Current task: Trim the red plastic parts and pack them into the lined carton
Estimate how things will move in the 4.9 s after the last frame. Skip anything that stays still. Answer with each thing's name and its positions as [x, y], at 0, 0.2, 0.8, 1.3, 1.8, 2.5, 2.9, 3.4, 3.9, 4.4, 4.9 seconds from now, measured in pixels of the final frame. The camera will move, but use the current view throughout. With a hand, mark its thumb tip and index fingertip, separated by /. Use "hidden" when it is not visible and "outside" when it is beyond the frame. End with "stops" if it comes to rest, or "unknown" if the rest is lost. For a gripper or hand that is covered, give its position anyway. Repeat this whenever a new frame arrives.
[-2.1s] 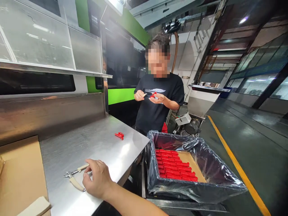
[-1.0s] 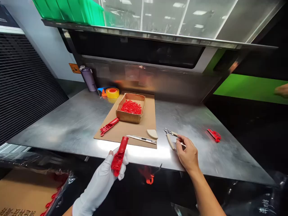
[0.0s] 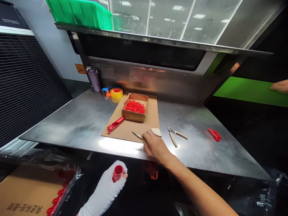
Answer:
red plastic tubular part: [117, 174] [117, 178] [122, 187] [123, 192] [121, 189] [118, 183] [122, 181] [122, 174] [123, 175] [120, 172] [121, 172]
metal utility knife: [140, 137] [141, 149] [132, 176] [131, 179] [131, 180] [136, 168] [133, 169] [135, 167] [132, 170] [130, 173] [136, 169]
left hand: [129, 171]/[122, 177] [129, 174]/[126, 177] [137, 182]/[129, 190] [138, 186]/[131, 194] [134, 182]/[128, 191] [132, 176]/[129, 183] [136, 177]/[132, 181] [128, 175]/[129, 172] [130, 176]/[128, 175] [128, 172]/[127, 171] [129, 172]/[128, 171]
right hand: [145, 141]/[142, 141] [145, 152]/[139, 151] [136, 173]/[142, 174] [135, 176]/[142, 175] [135, 177]/[142, 177] [136, 176]/[141, 178] [128, 175]/[135, 180] [142, 165]/[140, 170] [139, 168]/[140, 171] [137, 171]/[138, 176] [136, 175]/[134, 174]

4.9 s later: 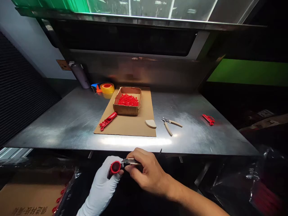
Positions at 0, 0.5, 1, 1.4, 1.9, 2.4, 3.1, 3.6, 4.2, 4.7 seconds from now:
red plastic tubular part: [115, 167] [118, 168] [119, 170] [113, 167] [112, 166] [117, 162] [105, 169] [107, 169] [110, 170] [110, 168]
metal utility knife: [132, 162] [139, 157] [137, 162] [126, 164] [121, 174] [138, 154] [145, 131] [114, 188] [119, 168] [115, 187]
cream wedge-shaped pad: [151, 124] [151, 124] [151, 124] [151, 124] [151, 124] [151, 124] [139, 132] [107, 176] [113, 160] [110, 173]
left hand: [123, 167]/[123, 166] [126, 167]/[125, 168] [126, 168]/[125, 168] [120, 166]/[119, 161] [119, 165]/[117, 161] [123, 164]/[123, 163] [105, 154]/[112, 159] [109, 154]/[111, 166] [116, 161]/[111, 167] [117, 161]/[113, 164]
right hand: [129, 169]/[127, 168] [125, 161]/[128, 167] [124, 169]/[125, 173] [130, 164]/[128, 168] [125, 172]/[126, 176] [123, 157]/[126, 162] [140, 134]/[141, 134] [113, 174]/[111, 176] [112, 171]/[109, 172] [111, 173]/[108, 173]

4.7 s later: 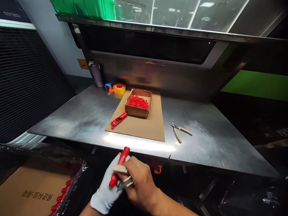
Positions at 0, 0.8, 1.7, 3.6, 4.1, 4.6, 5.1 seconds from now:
red plastic tubular part: [119, 165] hidden [115, 165] [31, 174] [42, 173] hidden hidden
red plastic tubular part: [119, 120] [119, 120] [119, 120] [119, 120] [119, 120] [116, 124] [113, 166]
metal utility knife: [126, 184] [128, 169] [128, 167] hidden [116, 145] [111, 134] [128, 184]
cream wedge-shaped pad: [120, 170] [123, 159] [124, 157] [152, 131] stops
right hand: [123, 170]/[119, 169] [122, 169]/[120, 170] [125, 164]/[124, 164] unknown

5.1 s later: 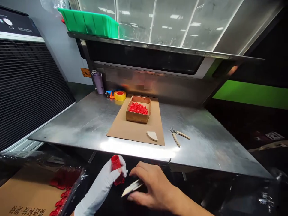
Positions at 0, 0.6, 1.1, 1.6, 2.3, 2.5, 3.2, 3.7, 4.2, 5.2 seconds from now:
red plastic tubular part: [117, 170] [125, 187] [126, 193] [123, 192] [120, 187] [122, 185] [123, 181] [122, 181] [120, 177] [121, 176]
metal utility knife: [133, 187] [136, 176] [137, 179] [136, 184] [135, 178] [140, 173] [137, 173] [134, 173] [131, 179] [144, 169]
left hand: [125, 167]/[123, 167] [141, 190]/[130, 191] [142, 192]/[135, 198] [140, 190]/[130, 196] [137, 182]/[134, 188] [137, 182]/[137, 185] [131, 183]/[130, 183] [130, 181]/[128, 181] [127, 178]/[126, 174] [129, 177]/[129, 174]
right hand: [129, 195]/[130, 180] [140, 172]/[145, 175] [139, 178]/[145, 177] [139, 180]/[147, 182] [137, 182]/[141, 185] [133, 186]/[136, 183] [142, 171]/[142, 176] [138, 172]/[141, 176] [134, 178]/[137, 183] [140, 170]/[146, 176]

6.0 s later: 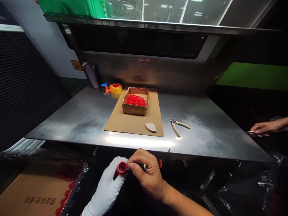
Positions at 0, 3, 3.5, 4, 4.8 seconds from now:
red plastic tubular part: [121, 169] [119, 164] [115, 171] [114, 173] [113, 176]
metal utility knife: [145, 167] [119, 204] [123, 177] [121, 188] [150, 134]
cream wedge-shaped pad: [151, 127] [109, 184] [117, 163] [114, 169] [146, 131]
left hand: [128, 168]/[129, 169] [122, 154]/[119, 162] [118, 157]/[118, 160] unknown
right hand: [128, 165]/[125, 168] [122, 179]/[119, 181] [119, 175]/[117, 176] [119, 177]/[117, 178] [150, 133]/[148, 128]

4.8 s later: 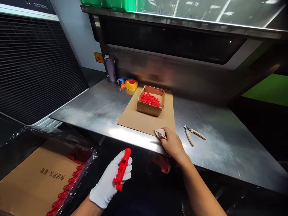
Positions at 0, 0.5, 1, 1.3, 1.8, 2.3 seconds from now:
red plastic tubular part: [122, 169] [125, 169] [128, 167] [129, 166] [127, 164] [128, 168]
metal utility knife: [162, 136] [163, 135] [143, 186] [147, 185] [143, 188] [141, 158]
left hand: [127, 151]/[125, 161] [128, 153]/[130, 161] [129, 151]/[126, 161] [126, 152]/[123, 160] [128, 152]/[131, 155] [130, 155]/[132, 161]
right hand: [162, 135]/[160, 130] [164, 135]/[164, 128] [130, 183]/[128, 178] [137, 181]/[134, 176] [131, 185]/[129, 179] [125, 166]/[136, 162]

